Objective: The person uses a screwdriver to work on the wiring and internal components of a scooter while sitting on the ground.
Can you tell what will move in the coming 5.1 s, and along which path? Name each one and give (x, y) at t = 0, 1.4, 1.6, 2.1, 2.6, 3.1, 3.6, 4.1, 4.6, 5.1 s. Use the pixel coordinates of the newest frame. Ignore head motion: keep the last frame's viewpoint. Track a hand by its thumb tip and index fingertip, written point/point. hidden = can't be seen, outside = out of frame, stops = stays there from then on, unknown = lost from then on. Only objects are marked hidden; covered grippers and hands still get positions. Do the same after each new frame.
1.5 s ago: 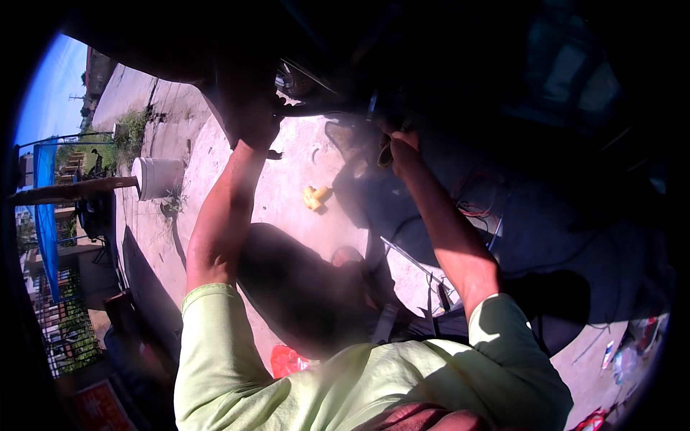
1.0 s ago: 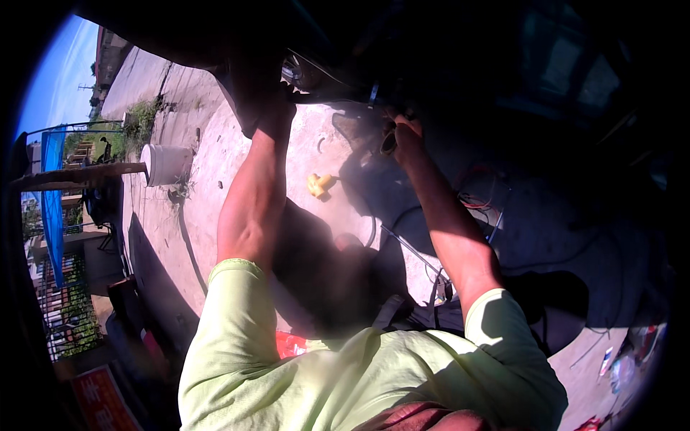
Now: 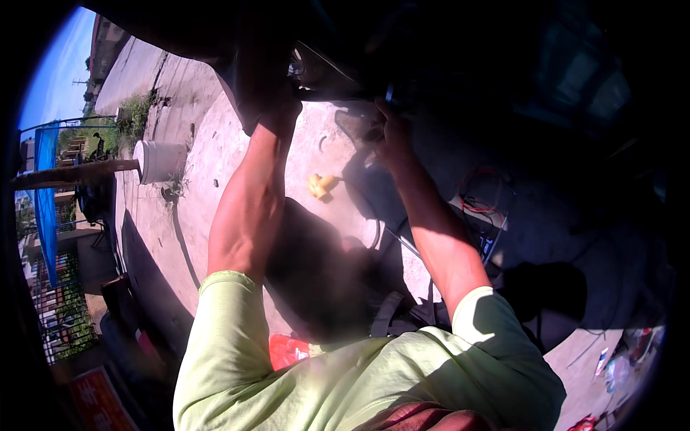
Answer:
yellow and black screwdriver: (378, 131) (503, 190) (505, 220) (495, 178) (475, 204) (466, 118) (456, 120) (447, 122) (438, 124) (374, 126)
left hand: (283, 74)/(285, 71) (281, 78)/(285, 77) (267, 77)/(271, 77) (293, 92)/(292, 96) (306, 84)/(307, 88) (316, 85)/(316, 89) (319, 81)/(318, 85) (299, 83)/(296, 86) (300, 87)/(294, 92) (298, 78)/(288, 80)
right hand: (377, 101)/(378, 111) (500, 211)/(492, 197) (508, 227)/(498, 216) (486, 188)/(483, 173) (468, 218)/(476, 204) (439, 127)/(469, 117) (428, 127)/(444, 101) (406, 118)/(426, 94) (408, 116)/(438, 105) (396, 105)/(386, 104)

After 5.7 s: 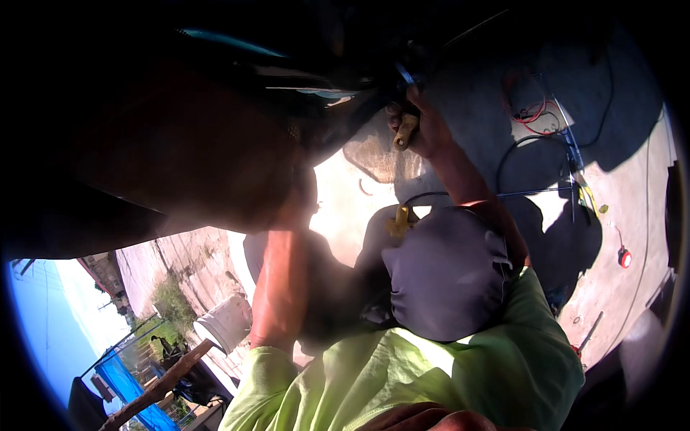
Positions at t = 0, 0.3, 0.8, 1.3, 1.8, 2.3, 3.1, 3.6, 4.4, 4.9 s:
yellow and black screwdriver: (409, 122) (412, 123) (432, 157) (427, 148) (418, 147) (421, 149) (424, 149) (434, 150) (450, 145) (451, 145)
left hand: (295, 146)/(286, 160) (292, 144)/(286, 163) (258, 142)/(263, 161) (263, 143)/(267, 163) (258, 149)/(263, 169) (258, 149)/(266, 167) (252, 146)/(267, 151) (278, 128)/(284, 131) (288, 129)/(295, 128) (283, 135)/(294, 140)
right hand: (413, 88)/(403, 96) (413, 92)/(406, 96) (431, 179)/(427, 156) (434, 179)/(433, 152) (425, 179)/(420, 156) (431, 174)/(420, 156) (432, 174)/(421, 154) (443, 169)/(438, 145) (451, 158)/(453, 135) (452, 159)/(453, 138)

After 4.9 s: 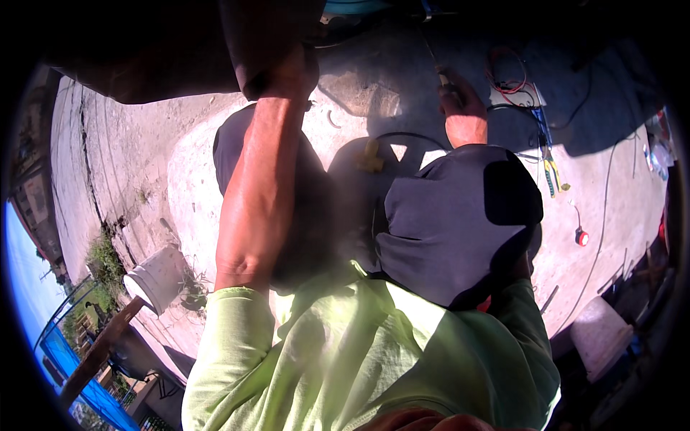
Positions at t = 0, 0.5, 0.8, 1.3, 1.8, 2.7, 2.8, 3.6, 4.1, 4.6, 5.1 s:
yellow and black screwdriver: (443, 79) (445, 77) (435, 78) (433, 80) (436, 85) (450, 80) (451, 81) (421, 72) (430, 76) stops
left hand: (300, 6)/(306, 17) (321, 26)/(313, 26) (311, 37)/(305, 31) (303, 43)/(303, 32) (313, 46)/(310, 36) (325, 26)/(322, 29) (325, 22)/(323, 27) (287, 10)/(280, 26) stops
right hand: (444, 90)/(446, 74) (454, 85)/(445, 74) (440, 87)/(436, 83) (434, 90)/(424, 92) (440, 92)/(441, 90) (447, 91)/(454, 77) (445, 90)/(449, 77) (428, 81)/(421, 77) (431, 89)/(432, 80) (426, 90)/(433, 76) (425, 90)/(433, 75)

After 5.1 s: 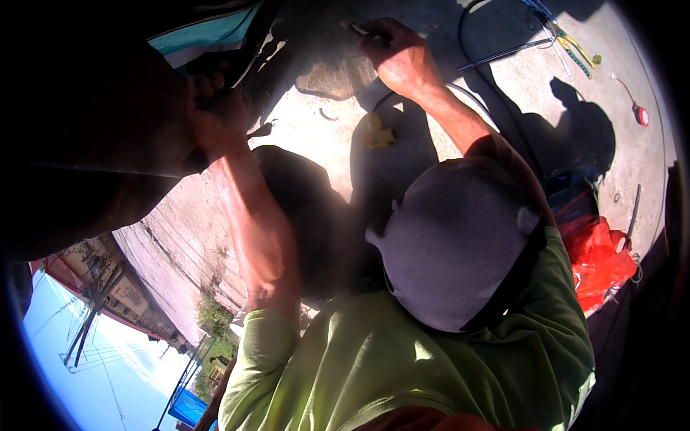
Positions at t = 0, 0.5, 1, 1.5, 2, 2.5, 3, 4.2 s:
right hand: (362, 44)/(362, 24) (361, 42)/(363, 27) (365, 36)/(363, 22) (363, 36)/(359, 39) (371, 25)/(358, 25) (362, 41)/(361, 32) (363, 42)/(358, 40) (368, 36)/(361, 28)

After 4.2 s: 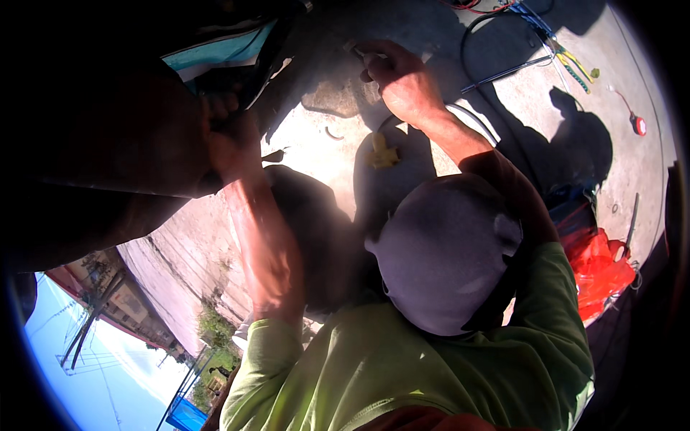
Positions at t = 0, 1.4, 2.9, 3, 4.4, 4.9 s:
yellow and black screwdriver: (359, 53) (360, 59) (349, 60) (347, 60) (352, 63) (351, 64)
left hand: (206, 100)/(212, 114) (192, 103)/(201, 112) (189, 107)/(198, 104) (189, 107)/(197, 105) (195, 107)/(202, 121) (197, 106)/(204, 122)
right hand: (373, 61)/(366, 52) (372, 72)/(366, 55) (362, 65)/(354, 64) (360, 68)/(353, 66) (363, 66)/(354, 67) (369, 63)/(354, 66)

